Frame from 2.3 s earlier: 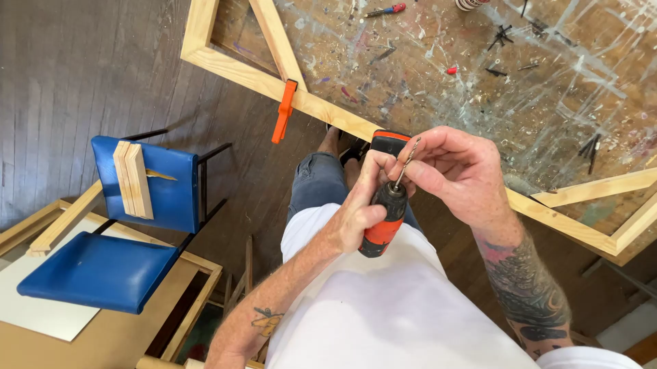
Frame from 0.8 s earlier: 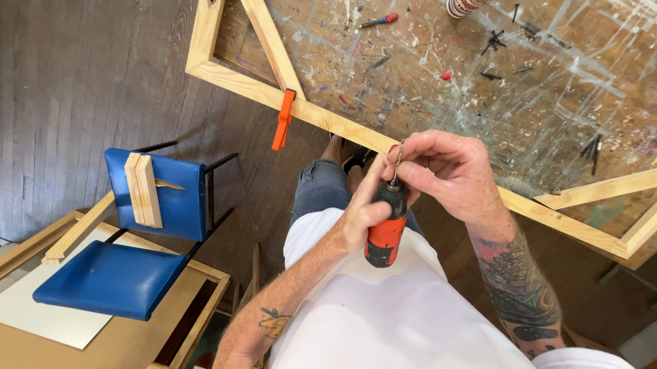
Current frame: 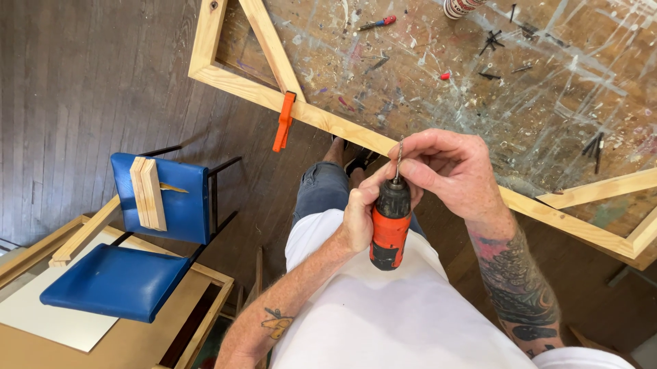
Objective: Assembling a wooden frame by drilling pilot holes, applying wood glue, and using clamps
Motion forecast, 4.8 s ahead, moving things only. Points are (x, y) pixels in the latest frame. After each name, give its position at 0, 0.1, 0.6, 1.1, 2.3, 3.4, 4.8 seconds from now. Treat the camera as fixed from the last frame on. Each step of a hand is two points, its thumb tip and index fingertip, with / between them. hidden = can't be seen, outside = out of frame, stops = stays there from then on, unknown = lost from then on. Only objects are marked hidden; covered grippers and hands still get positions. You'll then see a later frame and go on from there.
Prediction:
orange and black cordless drill: (390, 225) (388, 225) (405, 191) (427, 233) outside outside outside
thin twist drill bit: (398, 162) (396, 158) (370, 110) (397, 163) outside outside outside
left hand: (381, 190)/(411, 160) (378, 185)/(412, 160) (401, 145)/(399, 149) (444, 203)/(435, 218) outside outside outside/(236, 9)
right hand: (400, 164)/(398, 152) (404, 163)/(397, 145) (410, 175)/(427, 141) (415, 213)/(429, 162) outside outside outside

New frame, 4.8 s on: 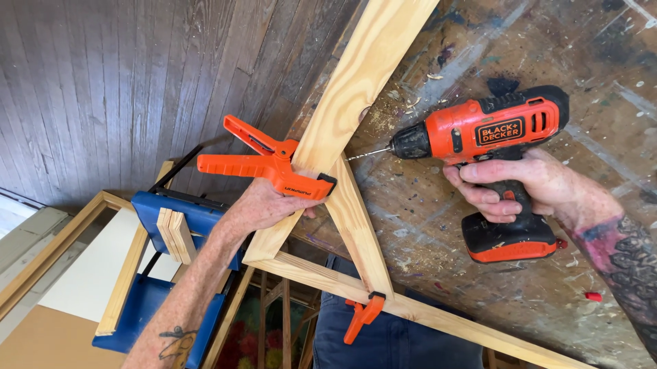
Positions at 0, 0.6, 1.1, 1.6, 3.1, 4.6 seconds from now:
orange and black cordless drill: (493, 133) (498, 142) (491, 149) (500, 146) (499, 142) (495, 139)
thin twist drill bit: (369, 154) (375, 153) (385, 152) (374, 155) stops
left hand: (317, 200)/(325, 193) (324, 199)/(320, 203) (316, 205)/(309, 211) (327, 195)/(327, 198) (329, 193)/(321, 207) (328, 194)/(305, 210)

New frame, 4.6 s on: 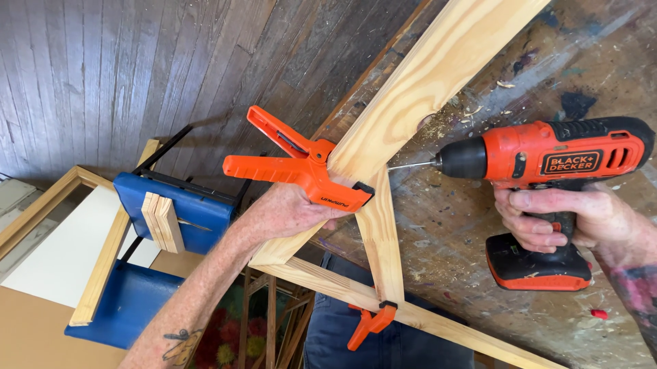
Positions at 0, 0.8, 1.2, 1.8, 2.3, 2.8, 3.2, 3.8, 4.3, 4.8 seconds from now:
orange and black cordless drill: (554, 159) (546, 158) (536, 162) (518, 165) (531, 162) (604, 243) (544, 326) (509, 321) (502, 312) (499, 309)
thin twist drill bit: (411, 165) (410, 166) (406, 168) (399, 169) (402, 166) (452, 214) (442, 298) (428, 298) (421, 296) (421, 297)
left hand: (359, 203)/(330, 219) (355, 206)/(340, 214) (358, 206)/(339, 218) (360, 208)/(341, 220) (356, 208)/(345, 210) (354, 205)/(361, 186) (295, 278)/(280, 288) (384, 300)/(372, 274) (377, 291)/(364, 274) (374, 291)/(363, 273)
right hand: (515, 203)/(508, 208) (509, 203)/(504, 209) (504, 207)/(493, 209) (486, 209)/(476, 207) (501, 208)/(487, 204) (572, 279)/(528, 264) (523, 352)/(505, 343) (493, 342)/(479, 338) (487, 335)/(472, 333) (484, 333)/(469, 332)

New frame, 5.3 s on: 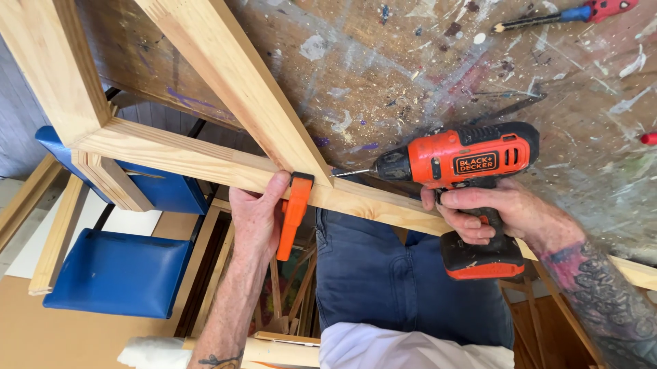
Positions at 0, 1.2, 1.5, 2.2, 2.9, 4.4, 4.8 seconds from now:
orange and black cordless drill: (466, 161) (469, 162) (464, 162) (443, 163) (422, 169) (540, 267) (548, 222)
thin twist drill bit: (352, 172) (341, 175) (342, 175) (330, 176) hidden (627, 225) (601, 156)
left hand: (284, 174)/(276, 158) (293, 177)/(289, 170) (293, 178)/(290, 170) (294, 177)/(291, 168) (296, 179)/(277, 164) (629, 209)/(605, 224) (609, 141)/(571, 165)
right hand: (445, 201)/(433, 208) (448, 204)/(452, 206) (444, 205)/(453, 207) (425, 205)/(432, 209) (411, 205)/(421, 219) (535, 269)/(550, 220) (586, 212)/(595, 200)

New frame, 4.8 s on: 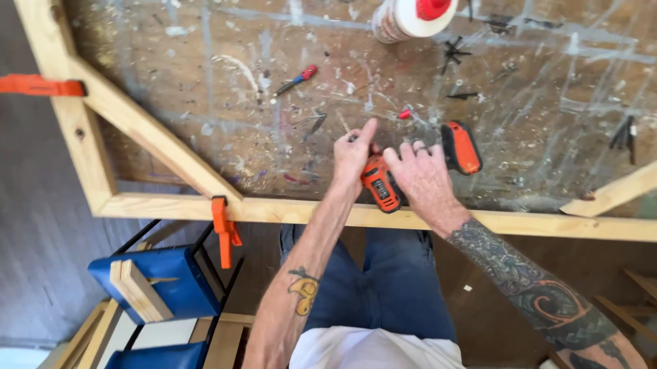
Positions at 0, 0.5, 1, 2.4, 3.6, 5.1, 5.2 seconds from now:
orange and black cordless drill: (384, 180) (383, 158) (403, 210) (402, 326) outside outside outside
thin twist drill bit: (344, 124) (338, 80) hidden hidden (320, 148) stops
long screwdriver bit holder: hidden hidden hidden (467, 242) outside outside outside
left hand: (376, 122)/(373, 142) (353, 87)/(350, 89) (419, 199)/(416, 185) (406, 362)/(408, 289) outside outside outside
right hand: (405, 167)/(391, 155) (405, 150)/(398, 141) (469, 221)/(463, 191) (457, 277)/(456, 236) outside outside outside

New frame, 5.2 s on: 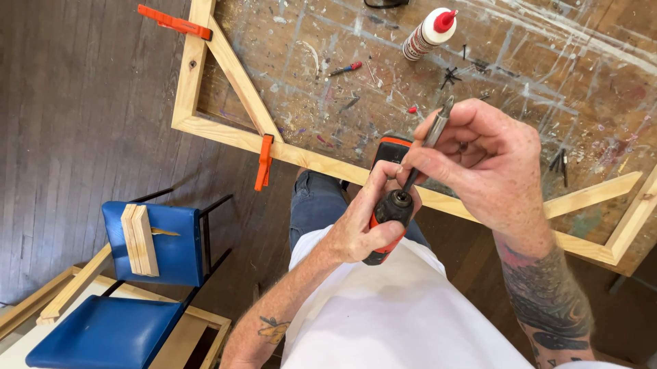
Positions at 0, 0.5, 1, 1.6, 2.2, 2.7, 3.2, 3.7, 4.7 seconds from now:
orange and black cordless drill: (388, 218) (391, 224) (392, 219) (417, 201) (362, 153) outside outside outside outside
long screwdriver bit holder: (430, 140) (433, 152) (428, 152) (400, 122) (300, 85) outside (236, 15) (234, 16) (245, 31)
left hand: (400, 225)/(402, 188) (398, 231)/(402, 202) (413, 227)/(409, 196) (409, 162)/(437, 157) (339, 80)/(333, 115) (206, 30)/(189, 24) (206, 52)/(204, 47) (204, 52)/(212, 54) (208, 54)/(211, 55)
right hand: (407, 151)/(426, 139) (410, 163)/(431, 150) (399, 181)/(410, 164) (425, 174)/(435, 146) (366, 134)/(371, 127) (294, 7)/(290, 15) outside/(276, 15) outside/(273, 13) (283, 3)/(284, 12)

